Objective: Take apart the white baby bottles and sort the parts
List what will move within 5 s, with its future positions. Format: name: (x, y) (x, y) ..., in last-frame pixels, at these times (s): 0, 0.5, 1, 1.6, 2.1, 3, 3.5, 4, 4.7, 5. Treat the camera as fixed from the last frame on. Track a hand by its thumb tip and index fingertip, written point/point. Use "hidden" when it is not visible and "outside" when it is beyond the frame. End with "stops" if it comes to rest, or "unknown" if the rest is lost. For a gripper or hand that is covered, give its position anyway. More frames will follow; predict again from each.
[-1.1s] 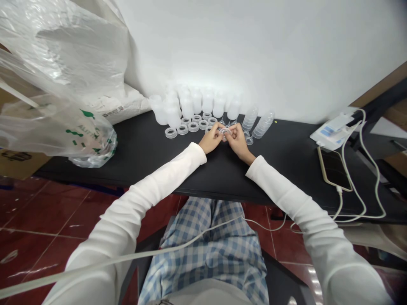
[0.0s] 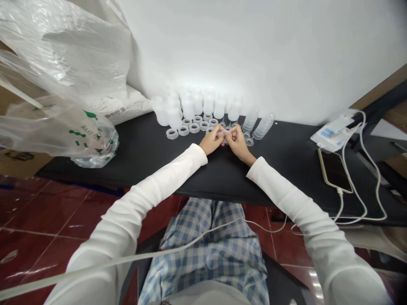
white baby bottle body: (174, 119) (174, 119) (174, 119) (174, 119) (174, 119) (173, 111) (211, 121) (214, 130) (213, 133) (213, 133)
clear silicone nipple: (225, 136) (225, 136) (224, 131) (228, 131) (228, 132) (229, 130) (234, 129) (230, 130) stops
left hand: (225, 136)/(224, 134) (226, 133)/(224, 134) (225, 125)/(221, 127) (219, 126)/(227, 124) (223, 124)/(224, 133) (181, 115)/(167, 106) (205, 128)/(218, 118) (210, 135)/(221, 120) (213, 139)/(219, 125) (213, 138)/(220, 125)
right hand: (223, 132)/(229, 134) (223, 131)/(229, 134) (230, 127)/(226, 136) (224, 131)/(231, 131) (223, 132)/(230, 132) (228, 128)/(233, 130) (234, 124)/(235, 125) (227, 129)/(226, 125) (228, 132)/(224, 127) (227, 133)/(225, 124)

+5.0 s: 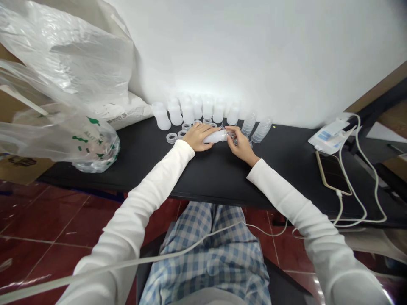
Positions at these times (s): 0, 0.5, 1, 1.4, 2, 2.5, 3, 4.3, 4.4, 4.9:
left hand: (212, 142)/(219, 128) (213, 144)/(220, 128) (214, 145)/(219, 129) (214, 145)/(217, 130) (217, 149)/(223, 135) (214, 148)/(220, 134) (213, 149)/(220, 134) (217, 148)/(221, 134) stops
right hand: (226, 136)/(224, 128) (228, 136)/(225, 130) (229, 137)/(223, 133) (228, 138)/(223, 133) (230, 135)/(228, 132) (224, 145)/(225, 141) (223, 146)/(220, 137) (224, 148)/(222, 135) (223, 147)/(224, 137) (223, 148)/(223, 131)

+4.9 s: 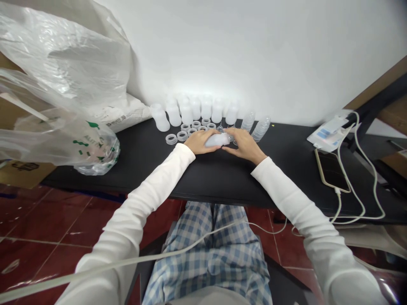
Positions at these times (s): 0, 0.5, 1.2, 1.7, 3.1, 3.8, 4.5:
clear dome bottle cap: (265, 121) (265, 121) (265, 121) (265, 121) hidden (233, 139) (238, 141)
left hand: (218, 147)/(218, 134) (218, 141)/(226, 136) (222, 148)/(223, 133) (226, 150)/(227, 137) (223, 146)/(222, 133) (217, 148)/(217, 134) (225, 150)/(224, 135)
right hand: (222, 148)/(222, 131) (227, 134)/(231, 143) (226, 139)/(226, 134) (232, 133)/(230, 137) unknown

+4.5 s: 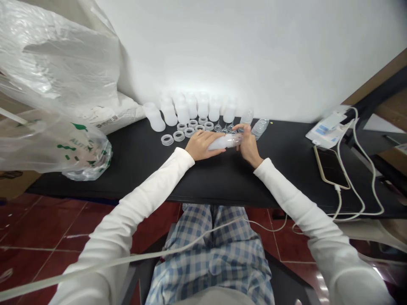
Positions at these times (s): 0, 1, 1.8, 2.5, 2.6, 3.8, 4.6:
right hand: (245, 128)/(231, 129) (227, 140)/(226, 130) (235, 133)/(229, 137) (235, 132)/(232, 147) (237, 132)/(229, 136) (229, 140)/(228, 129) (232, 134)/(229, 132)

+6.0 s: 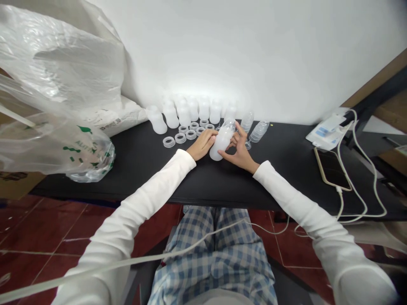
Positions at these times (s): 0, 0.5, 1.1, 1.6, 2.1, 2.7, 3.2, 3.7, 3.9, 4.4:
white baby bottle body: (219, 147) (221, 144) (211, 139) (210, 145) (216, 147) (230, 140) (261, 128) (282, 119) (285, 118) (285, 123)
translucent screw collar ring: (226, 133) (226, 130) (227, 137) (226, 144) (231, 146) (241, 127) (270, 117) (290, 110) (294, 109) hidden
clear silicone nipple: (229, 126) (229, 124) (234, 136) (232, 143) (236, 147) (246, 120) (275, 110) (295, 103) (300, 103) hidden
clear dome bottle cap: (230, 125) (230, 122) (236, 136) (235, 143) (237, 147) (247, 118) (276, 109) (296, 103) (301, 102) (301, 123)
left hand: (215, 137)/(220, 136) (221, 145)/(220, 140) (218, 147)/(217, 131) (217, 142)/(214, 140) (221, 154)/(222, 139) (225, 159)/(228, 130) (216, 148)/(222, 135) (192, 136)/(192, 123) (180, 136)/(175, 126) (181, 139)/(177, 130)
right hand: (218, 153)/(234, 121) (226, 145)/(231, 122) (233, 143)/(232, 132) (229, 148)/(229, 139) (241, 129)/(238, 155) (227, 143)/(233, 126) unknown

